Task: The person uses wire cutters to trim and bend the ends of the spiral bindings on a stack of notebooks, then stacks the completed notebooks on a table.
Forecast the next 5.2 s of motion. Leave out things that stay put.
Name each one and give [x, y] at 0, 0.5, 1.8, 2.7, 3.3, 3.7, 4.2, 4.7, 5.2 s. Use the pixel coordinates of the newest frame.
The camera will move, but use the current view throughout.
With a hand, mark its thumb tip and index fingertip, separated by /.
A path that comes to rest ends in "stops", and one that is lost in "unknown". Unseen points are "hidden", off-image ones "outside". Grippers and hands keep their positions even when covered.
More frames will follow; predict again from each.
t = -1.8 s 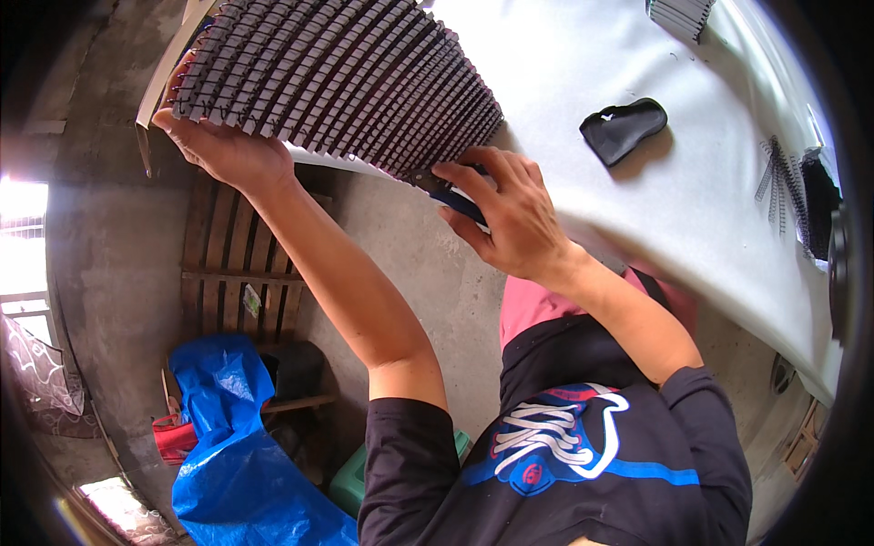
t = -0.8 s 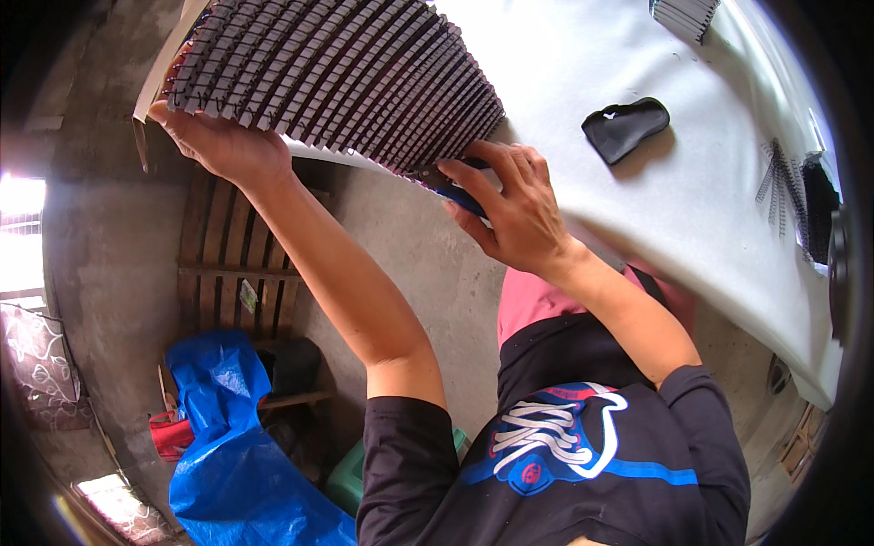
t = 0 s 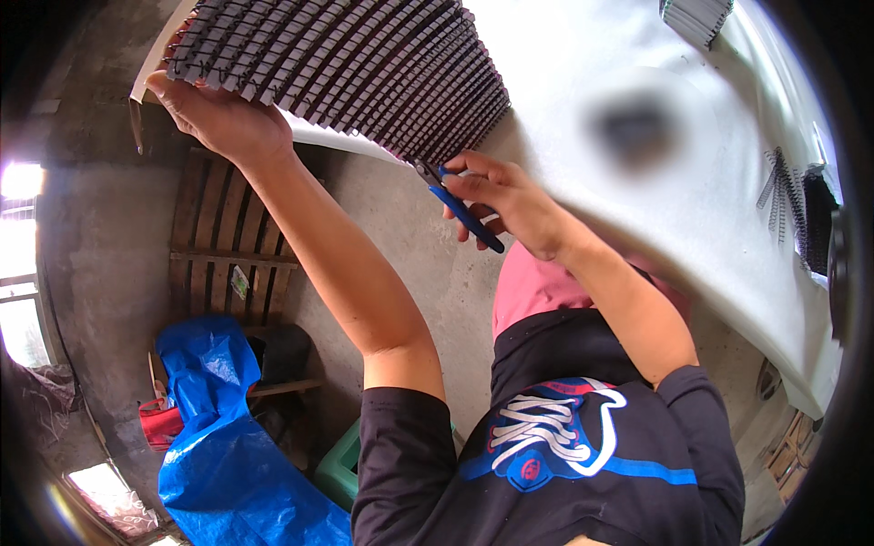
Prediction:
stack of pink spiral notebooks: [348, 66] [350, 66] [348, 73] [348, 71] [350, 76] stops
blue-handled wire cutters: [453, 199] [460, 182] [470, 190] [478, 194] [472, 194] [465, 191] [475, 193] stops
right hand: [446, 204]/[445, 169] [456, 198]/[454, 156] [465, 208]/[463, 176] [472, 207]/[473, 178] [474, 209]/[469, 180] [463, 203]/[464, 187] [477, 212]/[470, 177] [469, 214]/[470, 192] [472, 219]/[466, 195]

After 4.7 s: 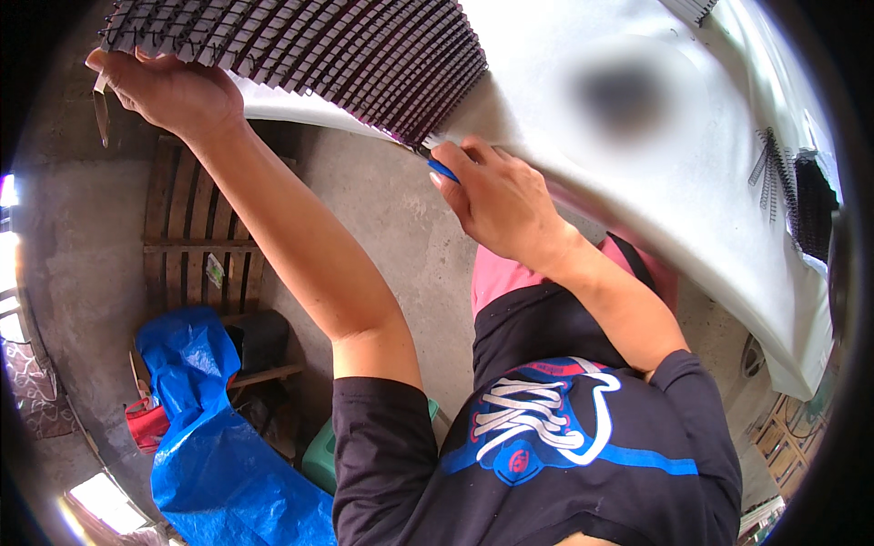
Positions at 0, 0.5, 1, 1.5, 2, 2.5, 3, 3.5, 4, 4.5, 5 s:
stack of pink spiral notebooks: [317, 49] [313, 45] [310, 45] [317, 44] [318, 43] [330, 45] [338, 47] [344, 44] [327, 17] [322, 8] [335, 2]
blue-handled wire cutters: [441, 167] [448, 164] [452, 170] [454, 164] [449, 165] [452, 163] [460, 147] [461, 146] [694, 176] [706, 164] [706, 164]
right hand: [443, 184]/[444, 159] [446, 189]/[440, 164] [449, 185]/[452, 154] [458, 183]/[451, 150] [462, 183]/[467, 162] [461, 185]/[453, 150] [476, 166]/[455, 147] [457, 152]/[467, 151] [680, 183]/[692, 150] [509, 115]/[520, 9] [444, 98]/[424, 15]

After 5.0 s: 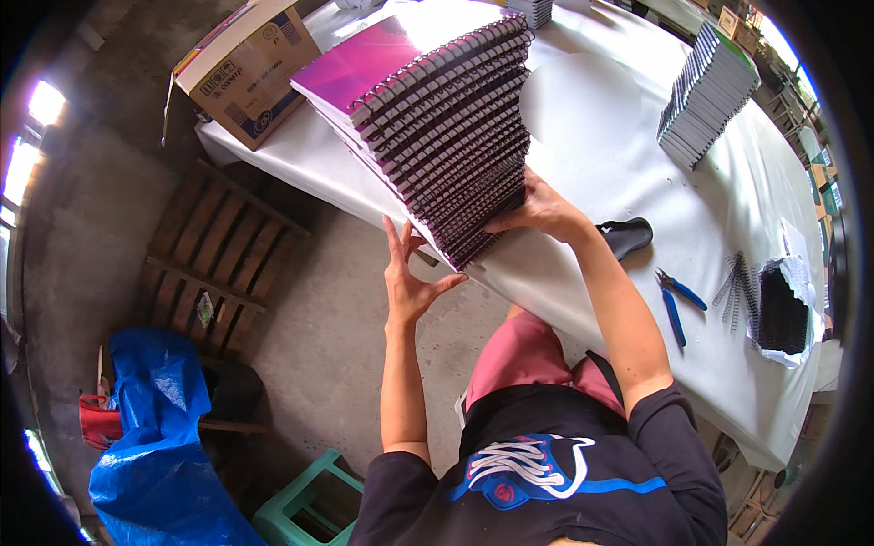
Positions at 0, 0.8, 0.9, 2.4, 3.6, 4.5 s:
stack of pink spiral notebooks: [430, 126] [428, 129] [428, 129] [414, 138] [422, 131] [452, 136]
left hand: [466, 277]/[381, 218] [462, 276]/[375, 212] [462, 276]/[374, 212] [455, 274]/[417, 198] [391, 191]/[417, 180] [431, 249]/[396, 192]
right hand: [492, 233]/[487, 154] [491, 238]/[493, 155] [491, 238]/[493, 155] [634, 294]/[671, 246] [537, 180]/[500, 192] [512, 258]/[544, 191]

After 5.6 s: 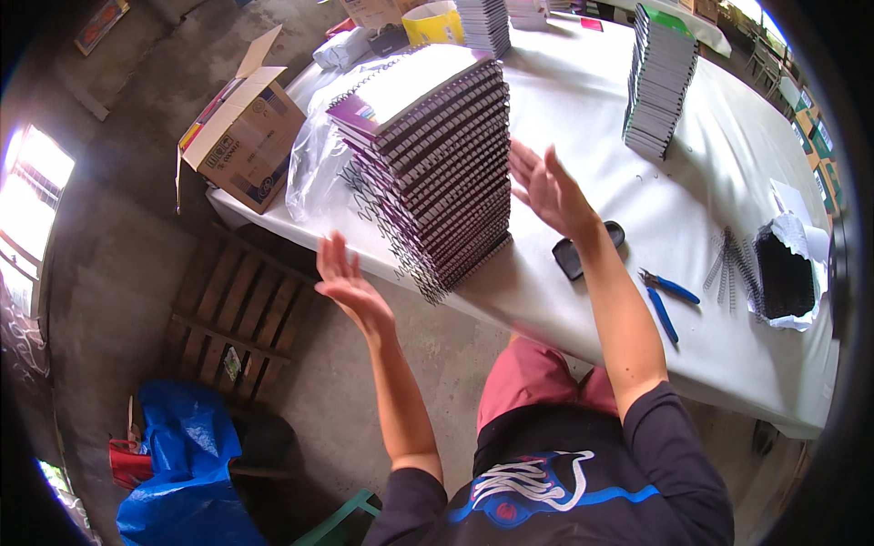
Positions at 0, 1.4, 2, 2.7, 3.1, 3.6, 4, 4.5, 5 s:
stack of pink spiral notebooks: [430, 171] [402, 165] [400, 170] [398, 172] [396, 173] [401, 168] [413, 193] stops
blue-handled wire cutters: [664, 295] [664, 295] [664, 295] [664, 295] [664, 295] [664, 295] [664, 295] [658, 293] [521, 317]
left hand: [330, 283]/[329, 232] [321, 204]/[335, 164] unknown
right hand: [539, 160]/[500, 143] [410, 276]/[474, 176] [451, 120]/[439, 107] [433, 219]/[467, 122] [395, 256]/[394, 181] [375, 282]/[364, 227] [537, 263]/[577, 189] [661, 311]/[670, 277] [525, 331]/[521, 292]

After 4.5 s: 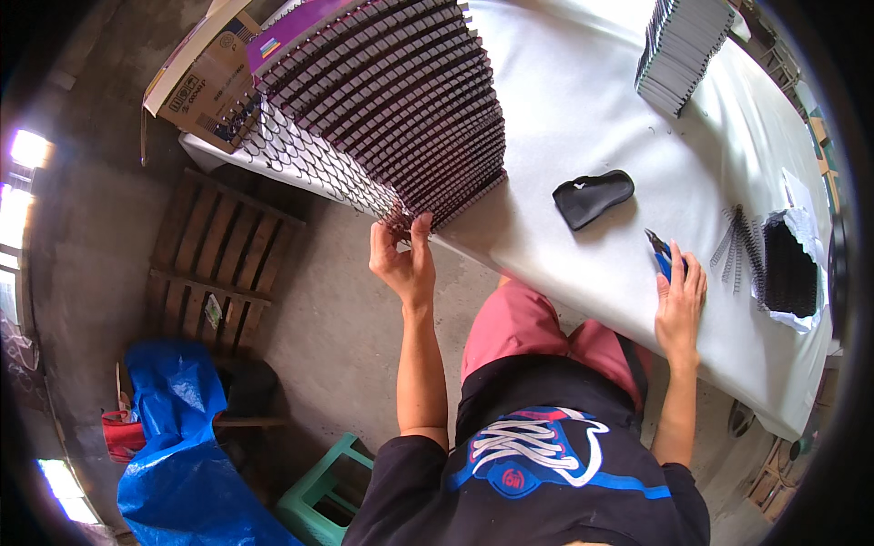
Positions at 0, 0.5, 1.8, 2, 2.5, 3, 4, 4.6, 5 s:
blue-handled wire cutters: [664, 257] [514, 268] [461, 242] stops
left hand: [422, 216]/[404, 212] [430, 239]/[421, 231] [419, 238]/[416, 229] [420, 237]/[415, 228] [419, 241]/[418, 232] [418, 241]/[417, 232] [418, 241]/[418, 230] [416, 239]/[414, 226] [410, 241]/[403, 224]
right hand: [664, 276]/[677, 242] [518, 283]/[517, 239] [466, 255]/[477, 229] [469, 257]/[482, 231] [472, 252]/[482, 221] [468, 251]/[477, 225] [464, 256]/[475, 226] [461, 249]/[467, 220] [460, 246]/[469, 209]

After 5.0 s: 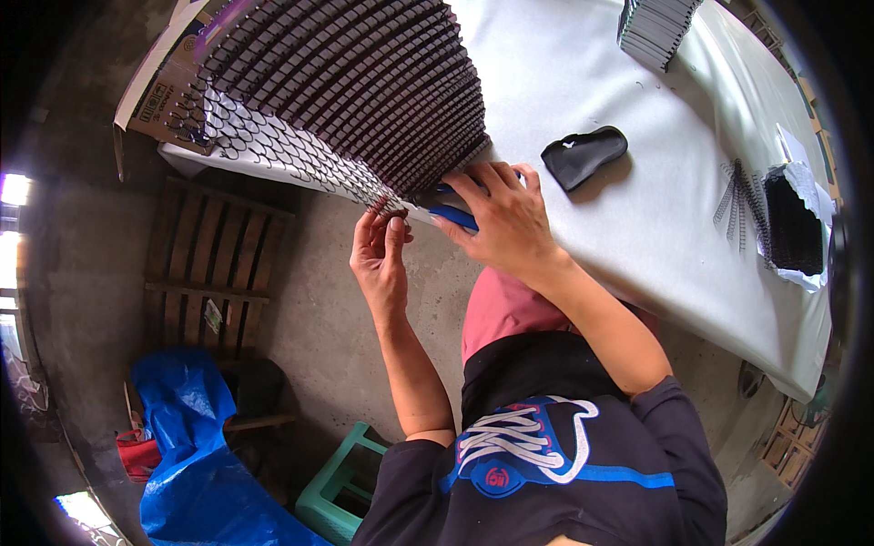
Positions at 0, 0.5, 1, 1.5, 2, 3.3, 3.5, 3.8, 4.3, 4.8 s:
blue-handled wire cutters: [449, 210] [447, 212] [443, 208] [442, 207] [438, 202] [451, 196] [443, 197] [445, 199] [442, 191] [438, 193]
left hand: [392, 219]/[384, 202] [387, 217]/[388, 201] [378, 206]/[380, 198] [381, 206]/[378, 196] [380, 208]/[377, 195] [380, 207]/[374, 192] [376, 204]/[374, 190] [379, 200]/[377, 189] [377, 203]/[368, 185] [371, 205]/[366, 187]
right hand: [446, 219]/[451, 179] [447, 224]/[447, 186] [442, 221]/[443, 180] [445, 219]/[452, 184] [440, 213]/[451, 172] [451, 210]/[455, 164] [441, 211]/[449, 166] [444, 211]/[449, 177] [439, 205]/[445, 158] [439, 206]/[444, 159]

